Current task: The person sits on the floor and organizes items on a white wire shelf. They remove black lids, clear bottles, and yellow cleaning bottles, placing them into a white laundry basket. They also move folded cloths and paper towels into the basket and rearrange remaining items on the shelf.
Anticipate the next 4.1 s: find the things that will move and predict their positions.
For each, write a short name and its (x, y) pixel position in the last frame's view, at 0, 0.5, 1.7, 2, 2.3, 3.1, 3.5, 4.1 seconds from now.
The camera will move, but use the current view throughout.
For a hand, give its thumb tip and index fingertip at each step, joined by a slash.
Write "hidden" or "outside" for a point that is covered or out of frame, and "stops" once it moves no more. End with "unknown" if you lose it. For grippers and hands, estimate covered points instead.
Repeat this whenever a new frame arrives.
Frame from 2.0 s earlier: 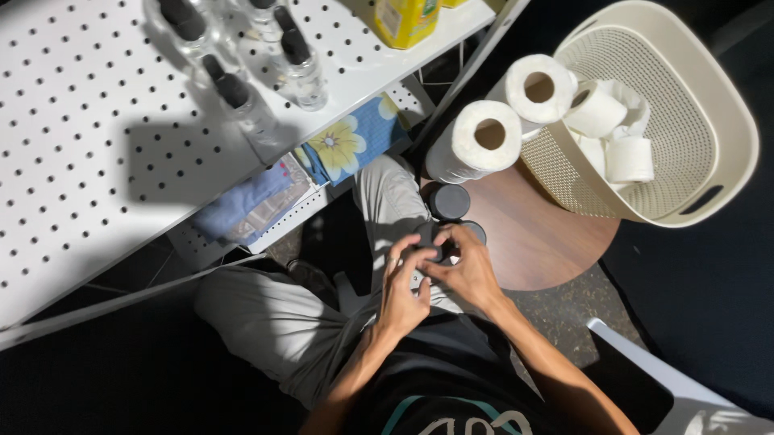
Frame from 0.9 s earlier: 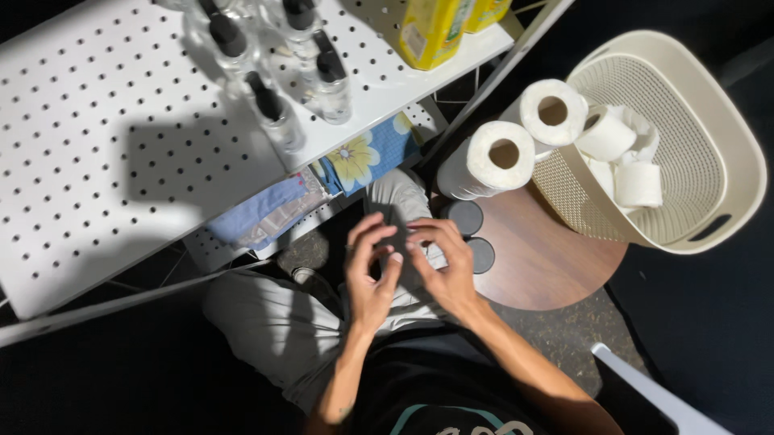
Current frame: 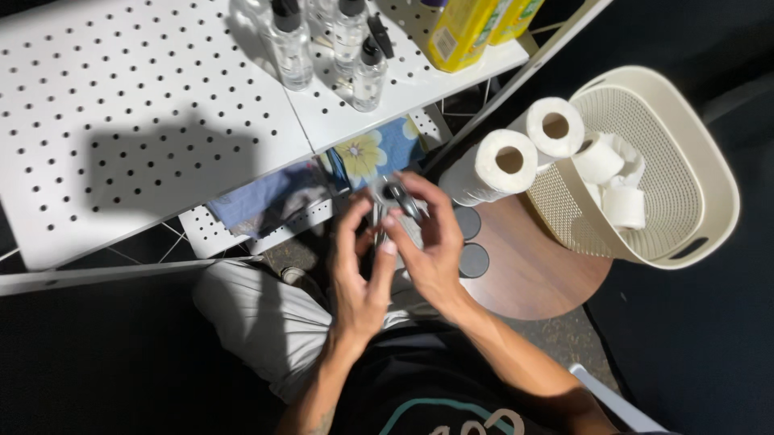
clear spray bottle with black nozzle: (389, 205) (502, 242) (492, 215) stops
clear spray bottle with black nozzle: (368, 76) (368, 76) (368, 76) (368, 76) (362, 71) (519, 248) (510, 216) (510, 207)
left hand: (392, 249)/(371, 206) (491, 290)/(490, 247) (449, 278)/(453, 245) (405, 200)/(378, 141) (379, 154)/(342, 90) (503, 301)/(502, 254) (507, 277)/(495, 233) (471, 293)/(477, 257)
right hand: (385, 225)/(407, 185) (487, 254)/(514, 243) (464, 256)/(464, 256) (400, 170)/(412, 118) (385, 128)/(384, 69) (494, 260)/(518, 247) (488, 223)/(510, 206) (501, 263)/(503, 261)

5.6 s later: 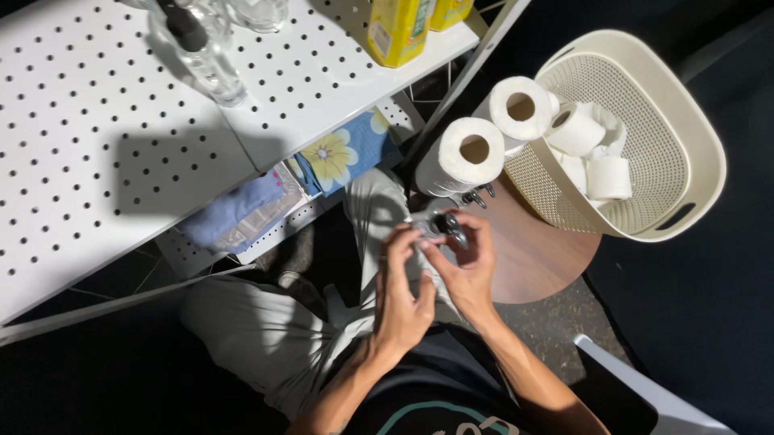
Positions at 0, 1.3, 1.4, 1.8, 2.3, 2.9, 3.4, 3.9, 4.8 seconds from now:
clear spray bottle with black nozzle: (437, 226) (501, 180) stops
clear spray bottle with black nozzle: (207, 60) (207, 60) (207, 60) (207, 60) (212, 82) (478, 242) (512, 190) (516, 182) (522, 181)
left hand: (427, 280)/(419, 234) (465, 275)/(471, 234) (451, 278)/(456, 240) (305, 208)/(272, 159) (245, 156)/(193, 102) (474, 293)/(462, 248) (523, 269)/(516, 222) (510, 273)/(498, 226) (312, 166)/(284, 85)
right hand: (418, 252)/(451, 226) (486, 243)/(489, 243) (450, 258)/(453, 259) (303, 183)/(293, 143) (250, 152)/(245, 63) (458, 262)/(491, 238) (494, 197)/(526, 188) (498, 199)/(524, 195) (278, 98)/(263, 20)

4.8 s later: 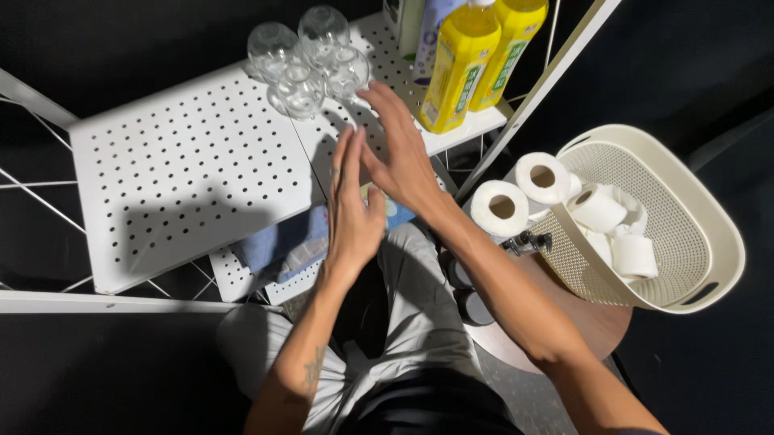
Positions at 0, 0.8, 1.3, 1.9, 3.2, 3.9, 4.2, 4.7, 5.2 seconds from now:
small clear glass: (346, 71) (406, 177) (524, 296) (534, 272) (538, 265) stops
small clear glass: (298, 89) (298, 89) (298, 89) (298, 89) (298, 89) (333, 134) (417, 241) (517, 306) (515, 289)
left hand: (372, 198)/(364, 137) (408, 228)/(397, 186) (507, 341)/(516, 312) (531, 324)/(530, 289) (389, 235)/(391, 207) (341, 186)/(306, 144) (403, 292)/(386, 255) (496, 343)/(505, 305) (520, 321)/(503, 291)
right hand: (356, 147)/(360, 95) (397, 208)/(427, 164) (497, 315)/(543, 297) (528, 284)/(555, 274) (364, 233)/(376, 159) (347, 175)/(358, 125) (423, 281)/(439, 251) (504, 330)/(536, 320) (506, 302)/(534, 296)

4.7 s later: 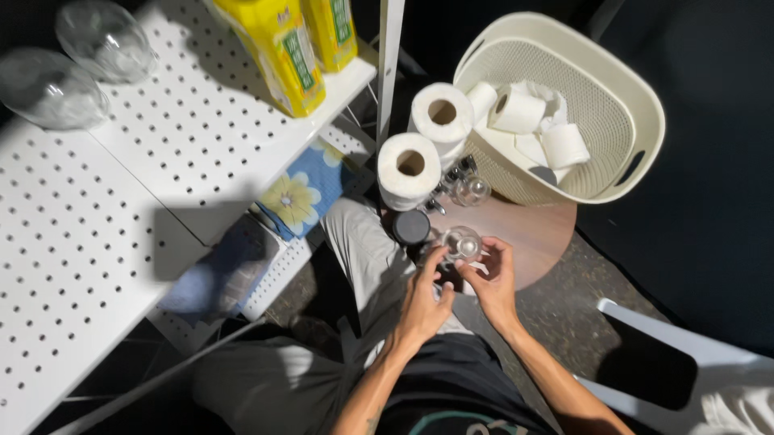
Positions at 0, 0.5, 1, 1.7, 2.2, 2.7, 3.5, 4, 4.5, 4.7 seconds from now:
small clear glass: (460, 247) (458, 223) (451, 217) stops
large clear glass: (51, 89) (51, 89) (51, 89) (51, 89) (30, 91) (119, 177) (443, 269) (496, 222) stops
left hand: (452, 289)/(449, 248) (473, 252)/(451, 226) (465, 285)/(456, 249) (177, 280)/(166, 260) (112, 224)/(56, 186) (135, 224)/(73, 190) (444, 312)/(421, 263) (498, 279)/(485, 240) (498, 285)/(485, 243) (487, 293)/(485, 246)
right hand: (458, 271)/(486, 247) (455, 238)/(480, 220) (467, 241)/(486, 224) (181, 230)/(160, 203) (103, 140)/(2, 86) (138, 232)/(91, 179) (440, 307)/(455, 275) (488, 243)/(516, 231) (490, 242)/(513, 226) (481, 250)/(481, 243)

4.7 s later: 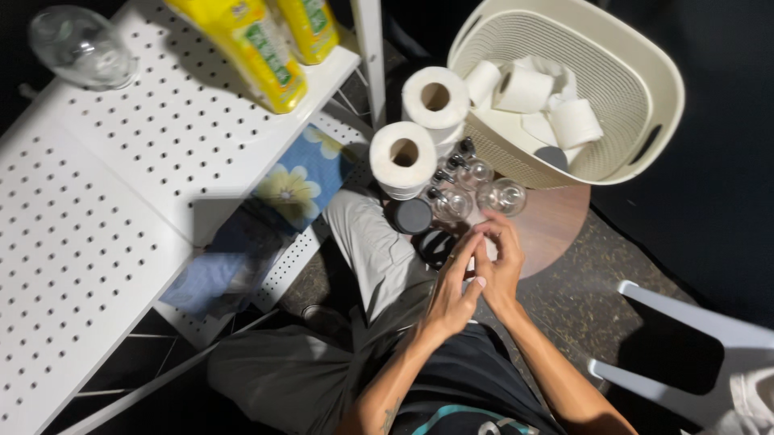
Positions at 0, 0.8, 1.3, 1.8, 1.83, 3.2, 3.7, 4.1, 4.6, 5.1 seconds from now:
large clear glass: (82, 48) (82, 48) (111, 94) (284, 228) (305, 233) (470, 240) (478, 237) stops
yellow bottle with white cap: (246, 52) (246, 52) (246, 52) (246, 52) (246, 52) (246, 52) (246, 52) (246, 52) (229, 41) (402, 216)
left hand: (482, 285)/(481, 238) (148, 119)/(53, 89) (176, 139)/(88, 123) (300, 304)/(260, 263) (315, 308)/(283, 267) (488, 287)/(481, 254) (440, 304)/(444, 273) (349, 234)/(325, 191) (290, 153)/(228, 94) (389, 270)/(361, 211)
right hand: (478, 241)/(477, 234) (91, 131)/outside (158, 140)/(98, 45) (318, 270)/(318, 210) (336, 272)/(338, 216) (477, 260)/(502, 241) (445, 275)/(442, 265) (331, 199)/(336, 146) (277, 116)/(278, 51) (404, 244)/(433, 207)

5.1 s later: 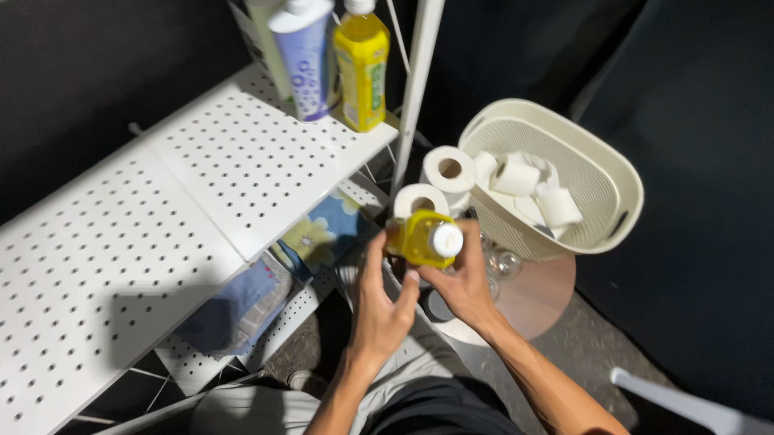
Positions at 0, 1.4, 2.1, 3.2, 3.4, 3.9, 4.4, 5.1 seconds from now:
yellow bottle with white cap: (427, 239) (547, 267) (542, 272) stops
yellow bottle with white cap: (362, 66) (362, 66) (362, 66) (371, 142) (430, 247) (556, 334) (584, 297) (580, 288)
left hand: (414, 282)/(394, 232) (545, 312)/(540, 270) (441, 264)/(435, 224) (386, 207)/(344, 165) (430, 296)/(407, 243) (545, 379)/(545, 320) (564, 359)/(571, 312) (508, 334)/(503, 297)
right hand: (422, 269)/(449, 239) (535, 294)/(563, 286) (424, 259)/(429, 244) (363, 195)/(391, 169) (415, 274)/(446, 247) (540, 346)/(558, 347) (547, 312)/(577, 309) (508, 322)/(511, 319)

